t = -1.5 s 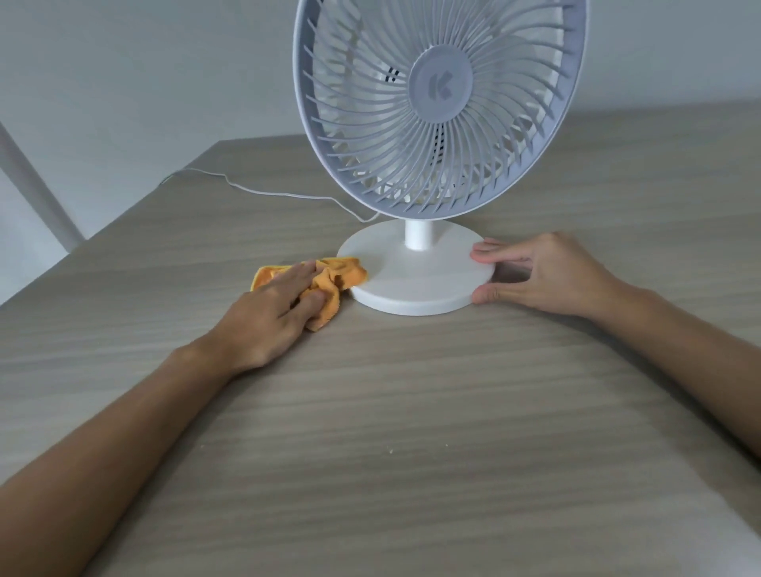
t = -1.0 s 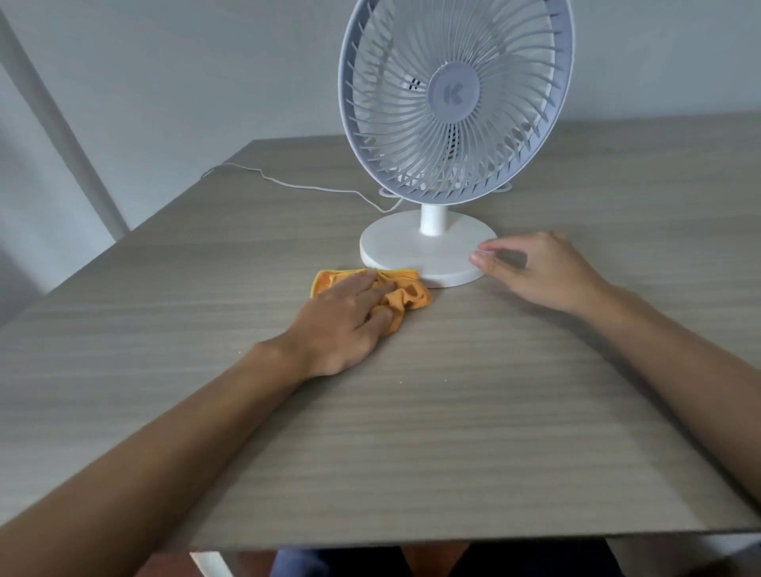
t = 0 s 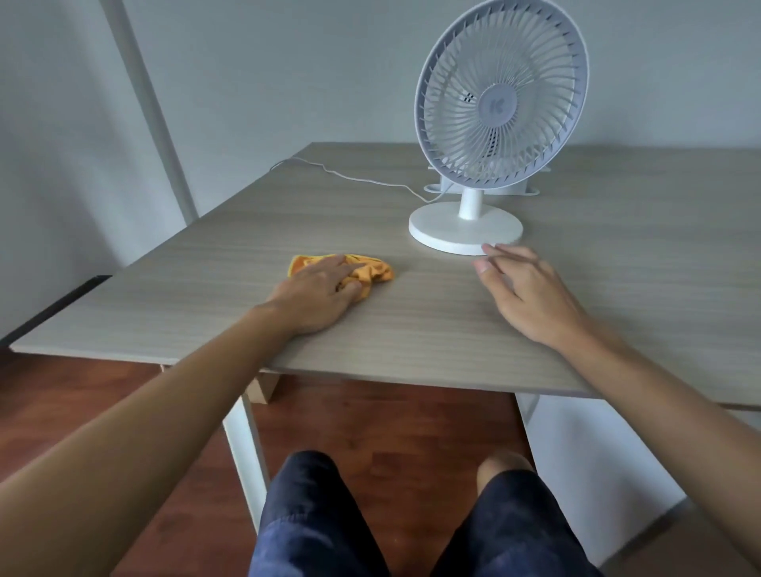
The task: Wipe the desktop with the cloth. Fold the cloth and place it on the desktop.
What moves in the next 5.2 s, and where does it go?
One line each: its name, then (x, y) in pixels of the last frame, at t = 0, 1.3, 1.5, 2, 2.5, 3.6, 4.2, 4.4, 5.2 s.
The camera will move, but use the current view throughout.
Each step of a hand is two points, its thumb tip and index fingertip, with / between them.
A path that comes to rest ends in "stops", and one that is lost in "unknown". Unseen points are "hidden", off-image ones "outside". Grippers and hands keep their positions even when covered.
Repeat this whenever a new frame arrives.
orange cloth: (342, 272) (295, 296) (209, 289) (187, 323) (175, 341) (209, 269) (288, 214) (309, 210) (369, 233)
left hand: (360, 282)/(364, 259) (311, 307)/(318, 284) (236, 294)/(237, 287) (211, 332)/(215, 309) (198, 343)/(205, 313) (236, 250)/(234, 236) (247, 156)/(252, 172) (273, 156)/(280, 164) (338, 247)/(350, 190)
right hand: (483, 268)/(478, 272) (458, 274)/(445, 295) (394, 279)/(400, 319) (316, 321)/(304, 288) (226, 330)/(222, 320) (257, 226)/(259, 232) (325, 131)/(317, 140) (335, 123)/(333, 126) (376, 149)/(375, 154)

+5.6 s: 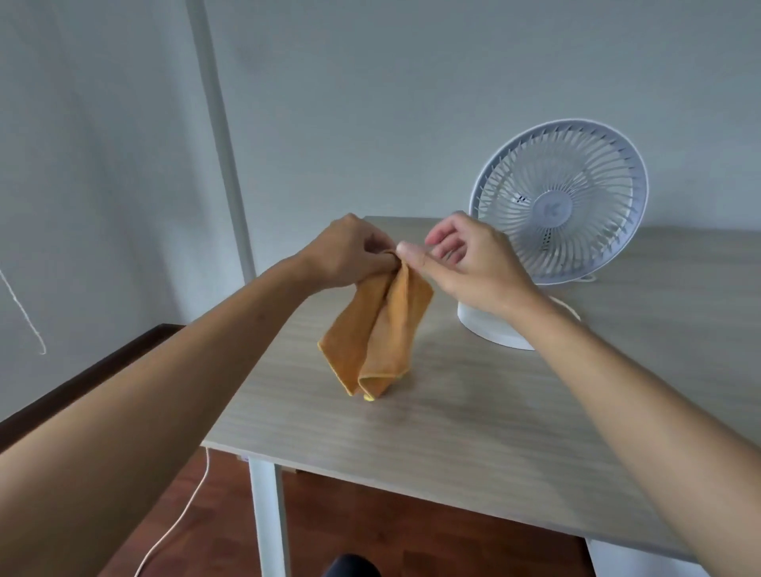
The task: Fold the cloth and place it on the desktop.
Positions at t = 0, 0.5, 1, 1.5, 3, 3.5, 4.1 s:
orange cloth: (378, 326) (394, 299) (396, 302) (403, 329) (412, 311) (410, 365) (413, 361)
left hand: (394, 257)/(403, 262) (343, 266)/(321, 274) (329, 267)/(321, 280) (362, 282)/(362, 287) (390, 276)/(385, 277) (398, 323)/(394, 323) (377, 336)/(379, 315)
right hand: (403, 251)/(427, 251) (418, 242)/(426, 248) (463, 262)/(466, 257) (424, 281)/(429, 275) (459, 263)/(444, 269) (434, 336)/(425, 336) (439, 321)/(439, 318)

